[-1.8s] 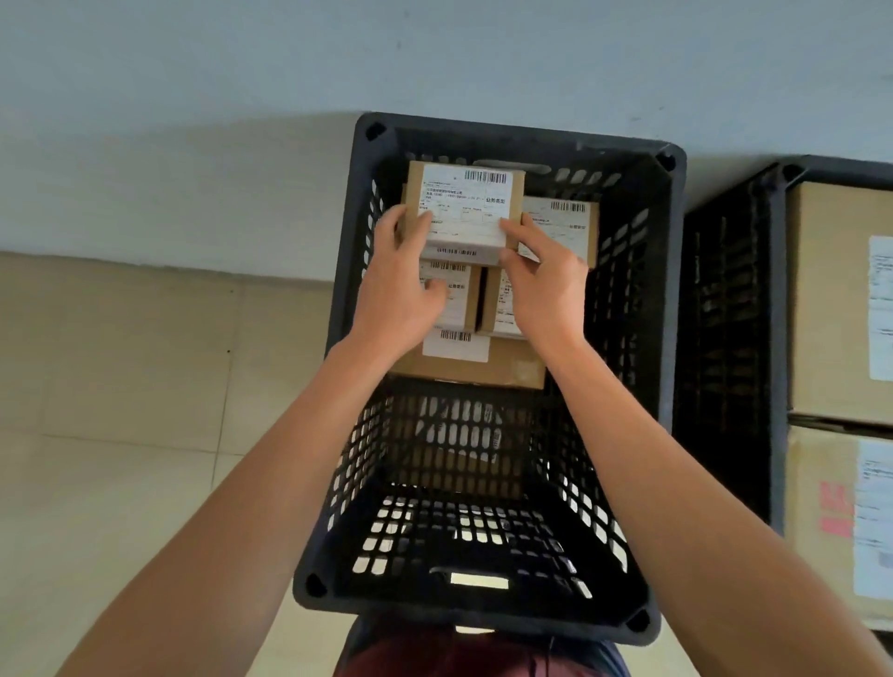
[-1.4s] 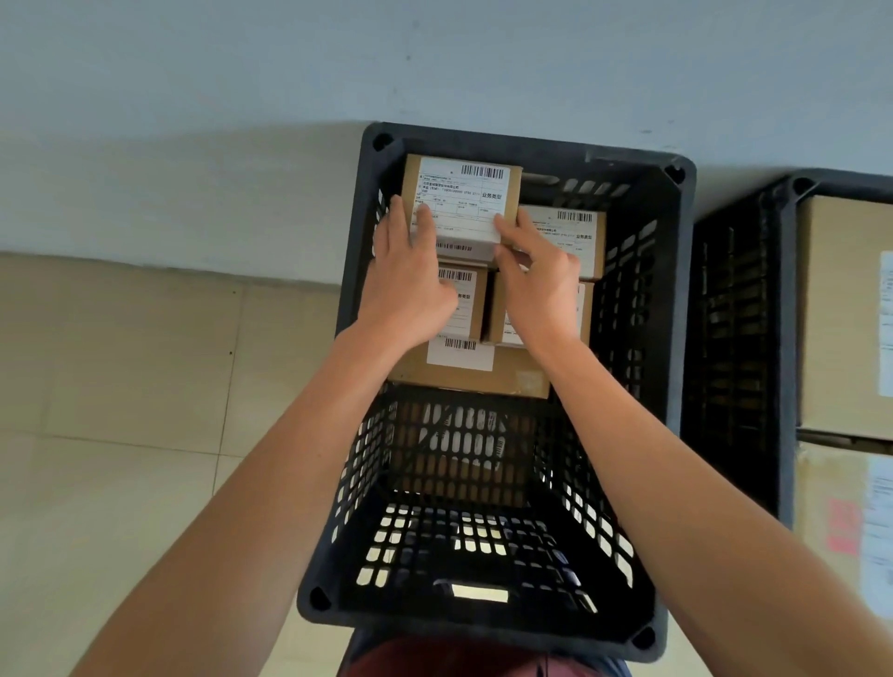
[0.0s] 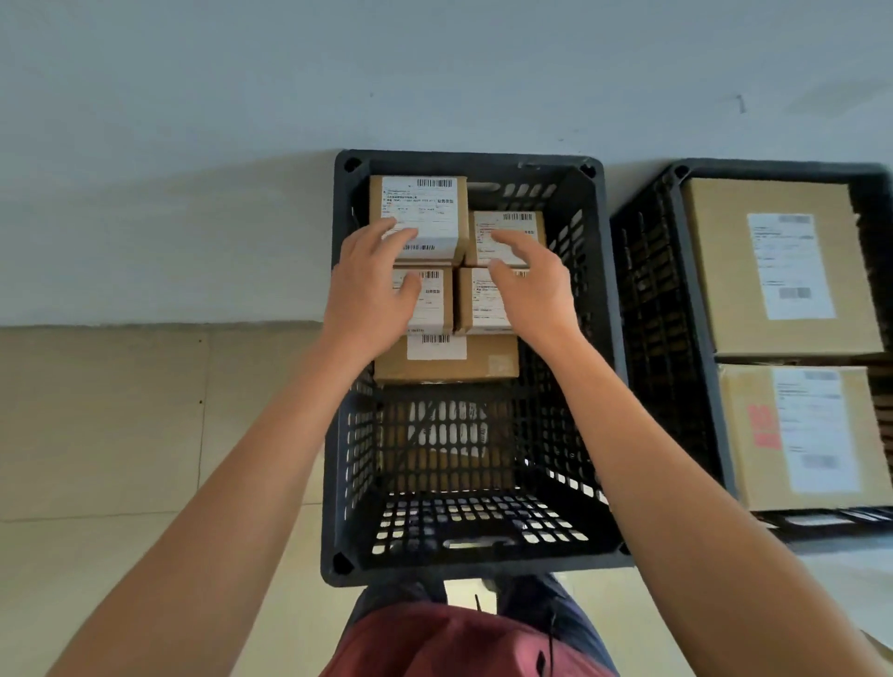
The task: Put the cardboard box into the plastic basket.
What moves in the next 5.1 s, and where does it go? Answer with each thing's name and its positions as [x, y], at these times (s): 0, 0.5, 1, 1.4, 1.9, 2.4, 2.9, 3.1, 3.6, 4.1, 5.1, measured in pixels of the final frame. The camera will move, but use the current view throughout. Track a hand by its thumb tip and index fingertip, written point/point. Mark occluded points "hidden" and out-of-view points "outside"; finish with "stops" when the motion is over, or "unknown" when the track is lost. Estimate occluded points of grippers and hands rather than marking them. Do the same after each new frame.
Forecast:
left hand: [414, 272]/[408, 227] [632, 343]/[639, 308] outside outside outside outside outside outside outside outside outside
right hand: [498, 259]/[497, 226] [758, 396]/[751, 365] outside outside outside outside outside outside outside outside outside

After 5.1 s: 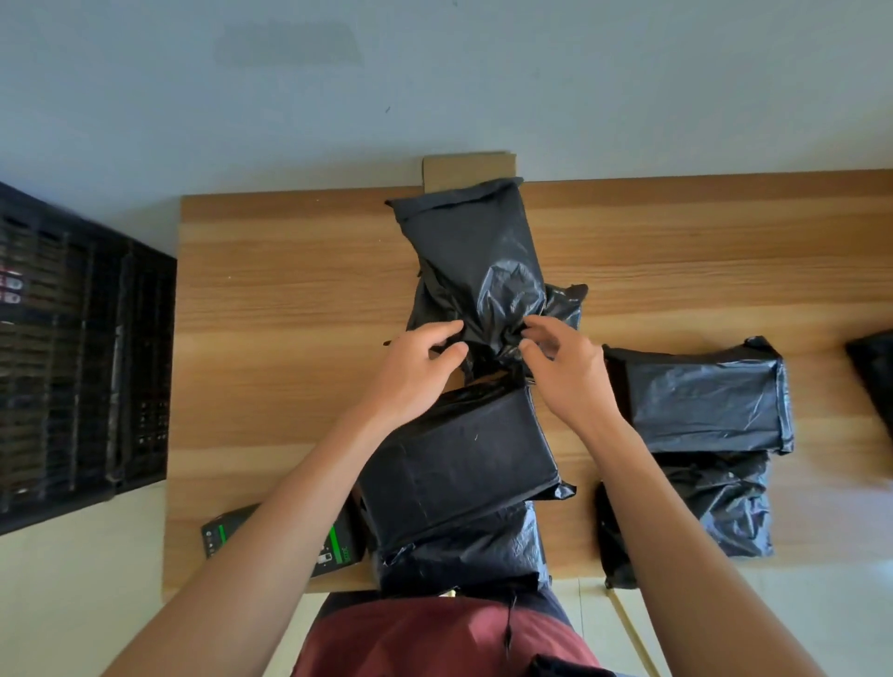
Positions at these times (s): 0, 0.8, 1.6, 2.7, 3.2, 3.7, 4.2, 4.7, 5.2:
small cardboard box with white label: [469, 170] [469, 170] [482, 165] [397, 222] [353, 270] [351, 246] [313, 297] [273, 275] outside
black plastic mailer bag: [476, 262] [481, 288] [485, 281] [419, 339] stops
left hand: [462, 343]/[462, 319] [418, 199]/[403, 180] [432, 196]/[413, 157] [285, 282]/[270, 238] [172, 335]/[176, 283] [257, 413]/[226, 324] [68, 439]/[140, 334] [99, 511]/[27, 440] outside
right hand: [527, 341]/[526, 316] [509, 193]/[525, 184] [516, 199]/[536, 162] [455, 299]/[438, 276] [336, 348]/[370, 281] [278, 402]/[351, 366] [284, 391]/[349, 281] [250, 421]/[302, 325] outside

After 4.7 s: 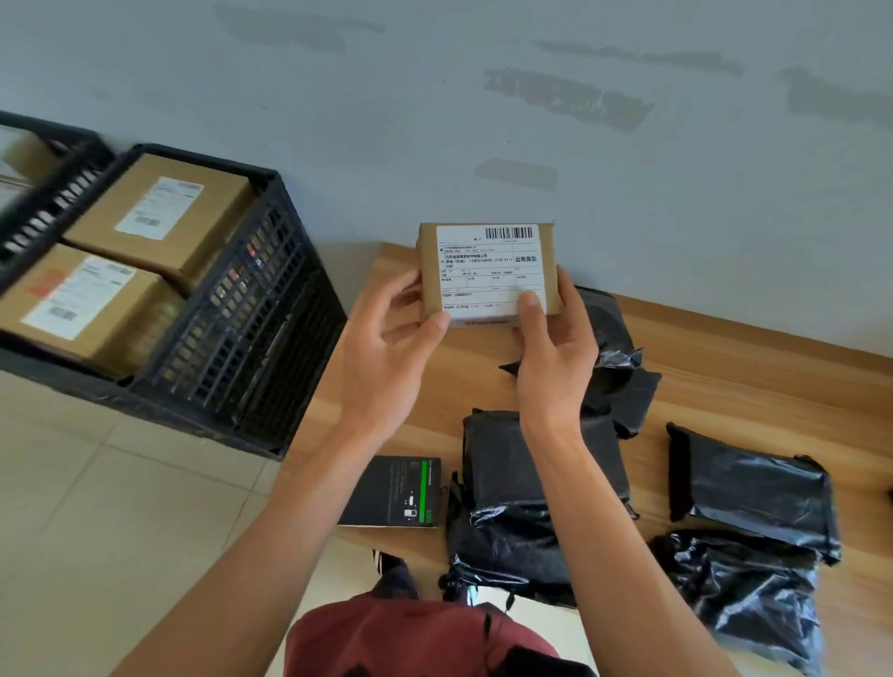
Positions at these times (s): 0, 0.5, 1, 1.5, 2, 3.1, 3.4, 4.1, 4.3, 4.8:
small cardboard box with white label: [488, 272] [266, 301] outside outside outside outside outside outside outside [14, 155]
left hand: [445, 312]/[421, 274] [224, 353]/[198, 321] outside outside outside outside outside outside outside outside
right hand: [529, 293]/[551, 268] [334, 309]/[347, 267] outside outside outside outside outside outside outside/[6, 158] [13, 190]/[44, 159]

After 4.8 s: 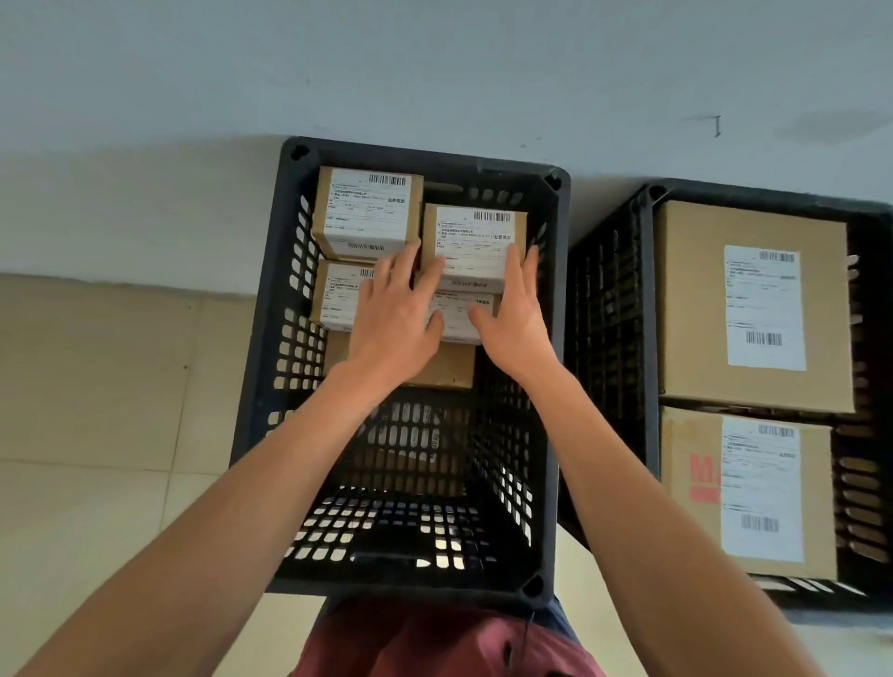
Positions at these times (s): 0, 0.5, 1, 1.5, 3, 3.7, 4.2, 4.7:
small cardboard box with white label: [473, 247] [473, 225] [469, 219] [467, 226] hidden hidden hidden hidden
left hand: [437, 314]/[437, 258] [435, 319]/[442, 252] [432, 303]/[441, 244] [440, 303]/[446, 247] outside outside outside outside
right hand: [475, 305]/[508, 240] [476, 323]/[491, 255] [478, 313]/[491, 247] [483, 292]/[486, 252] outside outside outside outside

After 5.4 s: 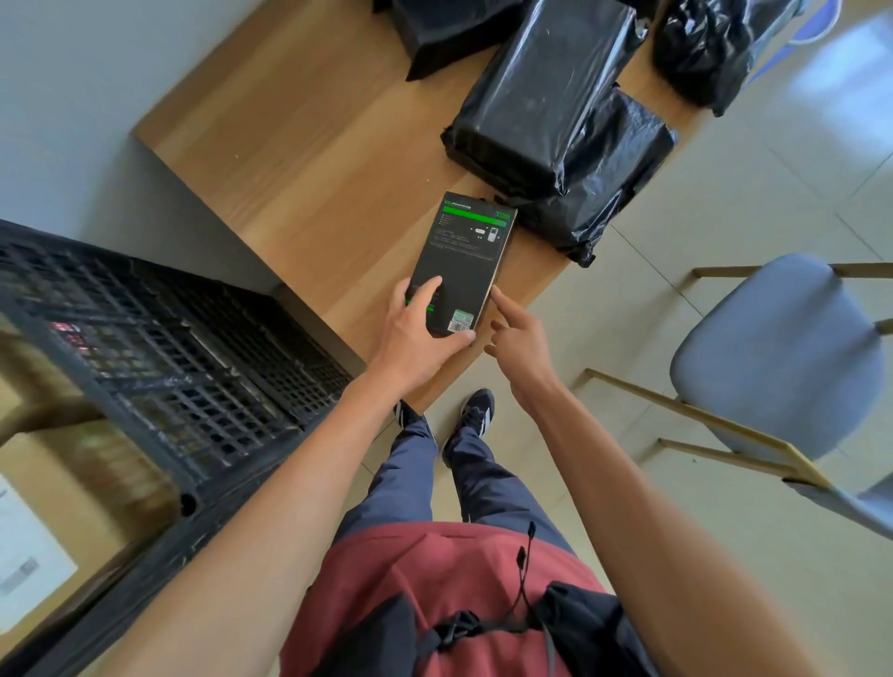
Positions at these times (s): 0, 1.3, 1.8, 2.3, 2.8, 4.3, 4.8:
flat black and green box: [460, 265] [424, 191] [392, 175] [337, 194] [106, 366] outside outside
left hand: [468, 330]/[433, 278] [363, 281]/[361, 235] [344, 270]/[323, 216] [311, 304]/[273, 244] [129, 479]/[43, 444] outside outside
right hand: [508, 347]/[487, 282] [454, 235]/[466, 188] [435, 223]/[460, 159] [399, 242]/[391, 165] [190, 397]/[165, 321] outside outside

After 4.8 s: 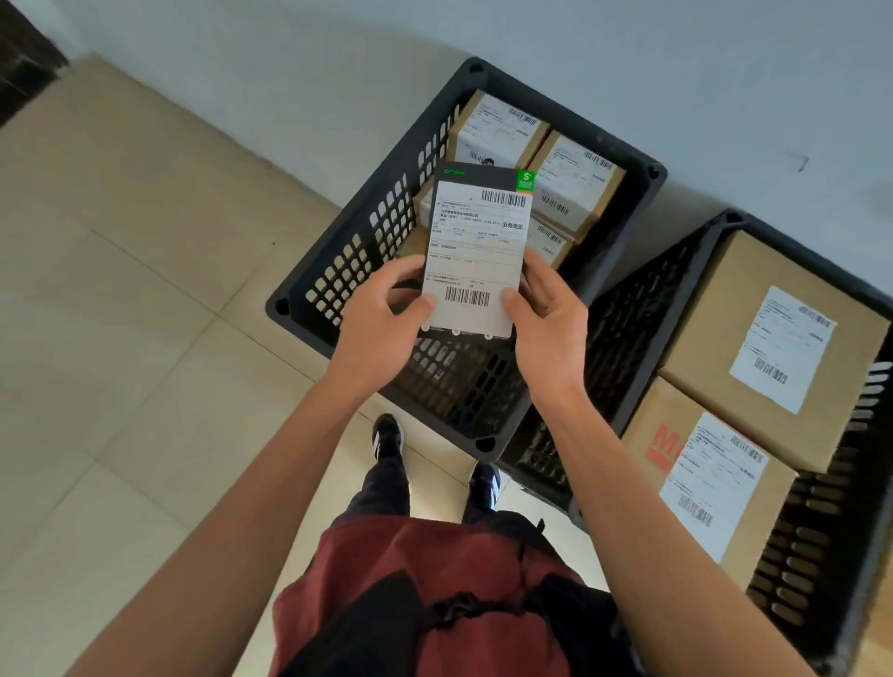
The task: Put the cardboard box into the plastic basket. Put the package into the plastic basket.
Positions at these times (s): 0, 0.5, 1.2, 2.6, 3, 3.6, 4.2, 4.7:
flat black and green box: [477, 250] [431, 238] [402, 303] [381, 359] [395, 366] [395, 366] hidden hidden
left hand: [427, 292]/[432, 257] [390, 269]/[395, 239] [361, 280]/[373, 252] [356, 340]/[361, 344] [385, 302]/[398, 291] [610, 290]/[649, 261] outside outside
right hand: [509, 293]/[522, 244] [462, 288]/[481, 248] [426, 333]/[440, 284] [412, 378]/[394, 352] [439, 339]/[443, 322] [674, 405]/[710, 375] outside outside

